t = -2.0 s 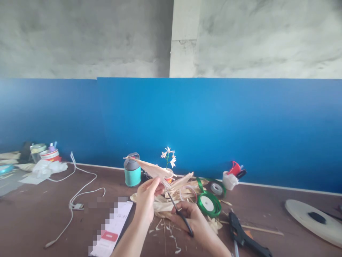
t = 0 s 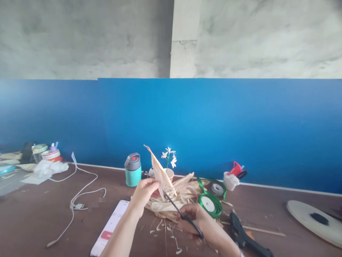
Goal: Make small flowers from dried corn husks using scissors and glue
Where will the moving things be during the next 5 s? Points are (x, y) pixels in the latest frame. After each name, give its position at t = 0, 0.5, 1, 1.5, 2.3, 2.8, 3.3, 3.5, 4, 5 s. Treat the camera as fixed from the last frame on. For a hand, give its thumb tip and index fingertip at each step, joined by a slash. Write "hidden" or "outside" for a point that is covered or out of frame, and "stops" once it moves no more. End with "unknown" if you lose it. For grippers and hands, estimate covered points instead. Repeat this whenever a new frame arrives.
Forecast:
black-handled scissors: (182, 215) (182, 216) (181, 215) (180, 213) (180, 212) (180, 212) (181, 210) (179, 217) (176, 211) (176, 211)
tapered dried corn husk: (160, 173) (162, 175) (160, 173) (156, 170) (157, 172) (156, 172) (151, 173) (146, 179) (154, 189) (151, 190)
left hand: (162, 182)/(162, 187) (163, 184)/(163, 189) (161, 181)/(161, 185) (162, 179)/(163, 182) (164, 180)/(163, 183) (164, 180)/(161, 183) (161, 180)/(158, 182) (160, 179)/(157, 181) (170, 189)/(168, 197) (161, 184)/(160, 187)
right hand: (175, 225)/(177, 221) (175, 227)/(178, 223) (175, 226)/(177, 221) (171, 221)/(176, 219) (171, 219)/(175, 217) (171, 219)/(175, 217) (173, 219)/(176, 217) (174, 227)/(176, 224) (166, 213)/(171, 213) (165, 212)/(172, 216)

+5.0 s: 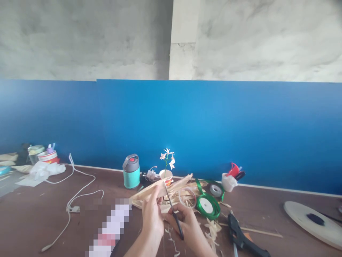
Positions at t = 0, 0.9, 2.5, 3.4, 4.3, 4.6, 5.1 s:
black-handled scissors: (174, 213) (173, 213) (177, 211) (225, 191) (231, 189) (226, 188) (224, 189)
tapered dried corn husk: (149, 191) (148, 192) (150, 195) (202, 177) (205, 176) (198, 177) (197, 179)
small cut husk petal piece: hidden hidden hidden (185, 211) (184, 231) (183, 238) (177, 243)
left hand: (160, 186)/(158, 188) (159, 187)/(157, 189) (162, 185)/(161, 191) (177, 213)/(175, 213) unknown
right hand: (163, 214)/(170, 218) (163, 214)/(169, 217) (170, 210)/(174, 214) (211, 186)/(217, 184) (217, 184)/(222, 181) (212, 185)/(216, 180) (210, 186)/(214, 182)

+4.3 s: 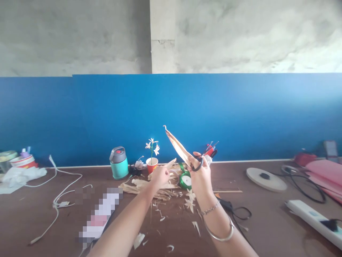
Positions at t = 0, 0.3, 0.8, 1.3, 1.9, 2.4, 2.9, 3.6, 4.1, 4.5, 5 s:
black-handled scissors: (201, 158) (197, 158) (196, 159) (194, 159) (194, 159) (195, 159) (197, 158) (195, 159) (194, 159) (187, 160) (177, 173)
tapered dried corn husk: (182, 152) (177, 154) (175, 156) (174, 157) (173, 157) (175, 156) (176, 155) (174, 156) (174, 156) (166, 165) (161, 171)
small cut husk petal piece: (168, 199) (167, 205) (163, 210) (160, 215) (175, 229) (193, 238) (168, 214) (167, 227) (163, 219) (161, 213) (159, 211)
bunch of small husk scraps: (159, 216) (159, 216) (159, 216) (155, 205) (167, 234) (168, 234) (171, 235) (171, 235) hidden hidden hidden
right hand: (190, 156)/(196, 154) (187, 157)/(191, 155) (185, 158)/(189, 156) (184, 158)/(188, 156) (184, 159)/(188, 156) (185, 158)/(189, 156) (187, 157)/(190, 154) (185, 158)/(188, 155) (184, 158)/(188, 156) (177, 163)/(181, 160) (172, 177)/(171, 168)

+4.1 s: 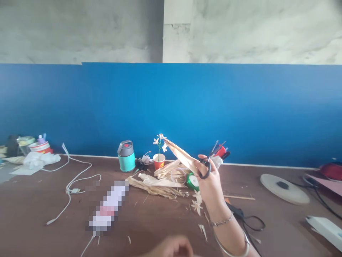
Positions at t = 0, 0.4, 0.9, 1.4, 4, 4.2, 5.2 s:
black-handled scissors: (206, 162) (198, 163) (186, 175) (180, 173) (172, 189) (170, 192) (182, 193)
tapered dried corn husk: (184, 157) (174, 165) (169, 172) (163, 173) (115, 191) (140, 188) (167, 189)
small cut husk petal piece: (169, 218) (166, 212) stops
left hand: (189, 241)/(187, 247) (162, 210)/(164, 202) (172, 174)/(175, 188) (170, 178)/(171, 173) (122, 194)/(121, 194) (140, 187)/(140, 188) (164, 194)/(162, 193)
right hand: (195, 160)/(199, 158) (187, 165)/(191, 162) (180, 179)/(180, 170) (170, 176)/(175, 171) (163, 192)/(167, 188) (161, 196)/(166, 191) (170, 197)/(175, 191)

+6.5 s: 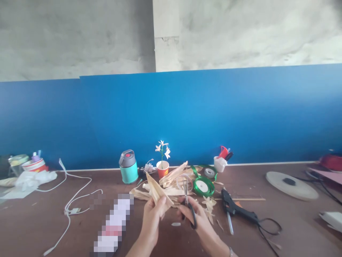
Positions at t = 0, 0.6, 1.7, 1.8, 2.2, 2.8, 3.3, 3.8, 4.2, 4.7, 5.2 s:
black-handled scissors: (187, 203) (177, 222) (176, 220) (176, 221) (177, 220) (177, 219) (178, 219) (179, 219) (180, 220) (182, 220) (180, 223)
tapered dried corn husk: (157, 193) (154, 192) (154, 193) (154, 193) (154, 192) (155, 191) (155, 190) (155, 188) (156, 189) (156, 189) (150, 189)
left hand: (166, 197)/(165, 202) (164, 194)/(160, 202) (164, 195)/(160, 203) (163, 194)/(160, 202) (163, 194)/(160, 201) (162, 191)/(160, 198) (162, 190)/(161, 194) (161, 189)/(161, 195) (161, 191)/(163, 194) (162, 191)/(164, 196) (158, 189)/(157, 195)
right hand: (178, 206)/(180, 205) (168, 227)/(170, 225) (167, 224)/(170, 226) (167, 224)/(171, 227) (168, 224)/(172, 229) (171, 225)/(173, 228) (171, 226)/(174, 228) (171, 226)/(174, 228) (173, 229)/(176, 228) (175, 230)/(177, 228) (175, 233)/(176, 232)

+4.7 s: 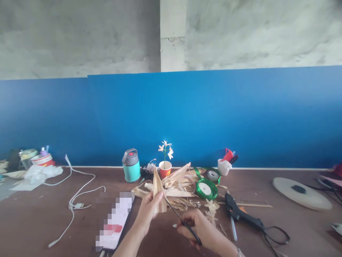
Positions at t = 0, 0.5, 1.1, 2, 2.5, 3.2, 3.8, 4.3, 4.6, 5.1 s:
tapered dried corn husk: (158, 189) (152, 189) (152, 188) (152, 188) (152, 190) (152, 193) (152, 195) (153, 196) (154, 197) (150, 188)
left hand: (164, 192)/(165, 196) (160, 189)/(159, 195) (162, 190)/(160, 196) (161, 190)/(160, 195) (161, 190)/(159, 197) (162, 192)/(160, 199) (161, 194)/(161, 199) (161, 194)/(162, 199) (162, 195)/(162, 201) (158, 190)/(158, 192)

